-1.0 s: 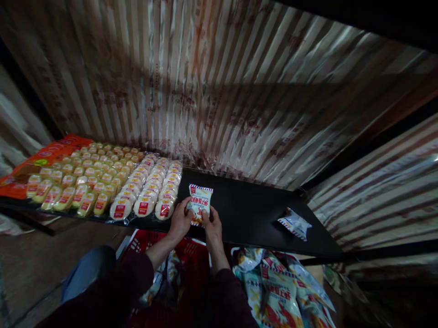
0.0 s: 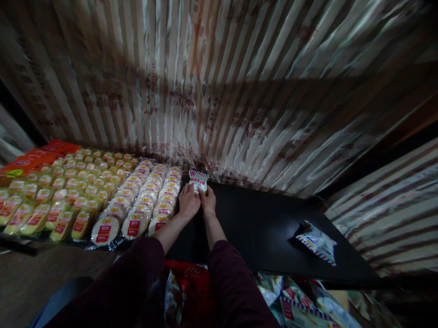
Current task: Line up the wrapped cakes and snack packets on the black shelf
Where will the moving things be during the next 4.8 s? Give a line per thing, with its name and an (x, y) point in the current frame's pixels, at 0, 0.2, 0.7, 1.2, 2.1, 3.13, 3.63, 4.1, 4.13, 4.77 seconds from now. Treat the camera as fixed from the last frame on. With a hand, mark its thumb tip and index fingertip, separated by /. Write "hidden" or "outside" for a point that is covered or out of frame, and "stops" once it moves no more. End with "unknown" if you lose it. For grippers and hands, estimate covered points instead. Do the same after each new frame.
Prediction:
white snack packet with striped ends: (198, 183) (196, 182) (193, 177) (191, 178) stops
white snack packet with striped ends: hidden hidden hidden hidden hidden (169, 296) (166, 300) (163, 318) (163, 317) (171, 318)
left hand: (194, 194)/(193, 185) (195, 194)/(195, 185) (193, 195)/(195, 184) (195, 192)/(195, 184) (193, 222)/(198, 216) (163, 319)/(159, 306) unknown
right hand: (201, 191)/(204, 185) (199, 188)/(202, 182) (198, 184)/(199, 179) (196, 186)/(198, 179) (200, 212)/(197, 206) unknown

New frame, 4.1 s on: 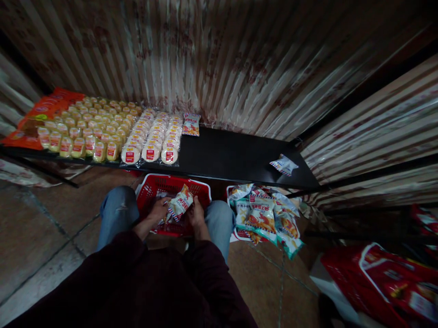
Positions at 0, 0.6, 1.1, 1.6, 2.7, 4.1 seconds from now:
white snack packet with striped ends: (179, 203) (184, 196) (188, 191) (182, 192) (190, 187) (186, 188)
left hand: (171, 206)/(172, 201) (174, 202)/(172, 197) (172, 196)/(175, 195) (171, 193)/(171, 193) (178, 182)/(175, 183) (182, 175)/(178, 176)
right hand: (194, 195)/(188, 199) (199, 187)/(199, 187) (205, 185)/(204, 185) (201, 192)/(200, 191) (205, 193)/(203, 196) (201, 192)/(195, 189)

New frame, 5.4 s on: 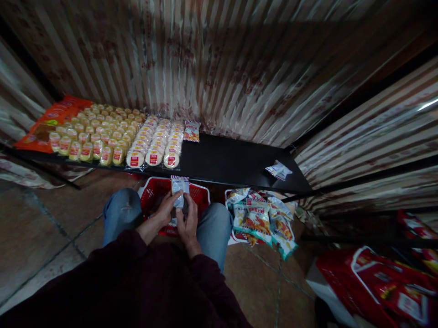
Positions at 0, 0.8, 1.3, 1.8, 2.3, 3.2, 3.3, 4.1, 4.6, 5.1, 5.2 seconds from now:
white snack packet with striped ends: (179, 191) (182, 197) (181, 196) (191, 192) (192, 187) (193, 170) (194, 169) (198, 161) (198, 154) (201, 147) (201, 145)
left hand: (182, 192)/(182, 191) (177, 189)/(183, 190) (179, 191)/(181, 189) (184, 193)/(183, 187) (188, 192)/(185, 187) (190, 175)/(186, 172) (191, 174)/(187, 171) (194, 165)/(188, 159) (191, 161)/(189, 156) (193, 161)/(193, 151) (194, 159)/(194, 150)
right hand: (179, 210)/(185, 196) (191, 205)/(192, 201) (187, 205)/(190, 193) (191, 200)/(196, 191) (198, 190)/(195, 187) (201, 176)/(198, 174) (202, 175)/(200, 173) (206, 163)/(204, 164) (205, 157)/(204, 158) (207, 149)/(207, 149) (206, 148)/(208, 148)

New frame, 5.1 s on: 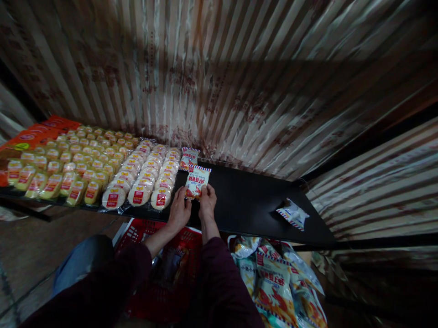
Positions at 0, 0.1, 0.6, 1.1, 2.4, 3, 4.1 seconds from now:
white snack packet with striped ends: (197, 181) (198, 178) (194, 168) (192, 164) stops
left hand: (187, 200)/(188, 187) (187, 198)/(188, 185) (188, 186)/(187, 174) (188, 184)/(187, 169) stops
right hand: (204, 185)/(205, 184) (204, 184)/(206, 182) (199, 172)/(202, 170) (198, 169)/(200, 166) (190, 169)/(197, 165) (190, 168)/(199, 165) (191, 168)/(192, 161)

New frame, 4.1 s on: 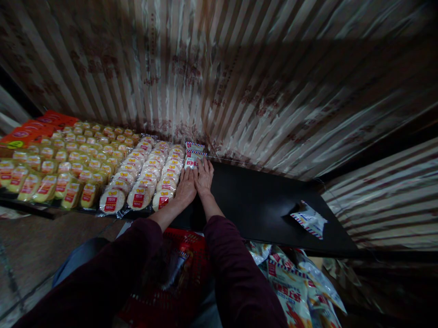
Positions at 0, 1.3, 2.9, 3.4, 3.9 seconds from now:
left hand: (192, 182)/(194, 170) (194, 201)/(198, 192) (139, 280)/(144, 275) (143, 288)/(149, 281) (149, 282)/(153, 281)
right hand: (196, 168)/(197, 160) (201, 191)/(200, 184) (154, 292)/(153, 289) unknown

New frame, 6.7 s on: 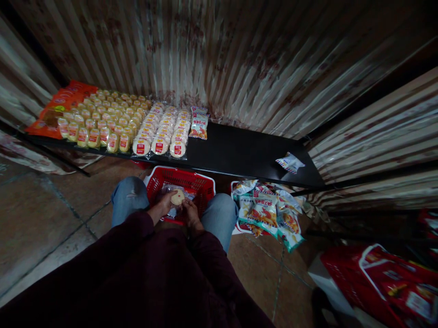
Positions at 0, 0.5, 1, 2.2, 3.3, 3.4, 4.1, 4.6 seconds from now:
round wrapped cake with red label: (177, 198) (181, 200) (186, 196) (181, 181) (180, 153) stops
left hand: (177, 192)/(181, 195) (185, 195)/(186, 198) (185, 198)/(184, 195) (173, 179)/(174, 178) (173, 159)/(176, 147) (174, 160)/(178, 149) (178, 159)/(179, 150) (178, 158)/(180, 150)
right hand: (182, 201)/(184, 199) (184, 201)/(183, 199) (185, 198)/(183, 198) (185, 183)/(185, 180) (186, 153)/(186, 153) (185, 153)/(186, 153) (184, 152)/(186, 150) (183, 153)/(188, 148)

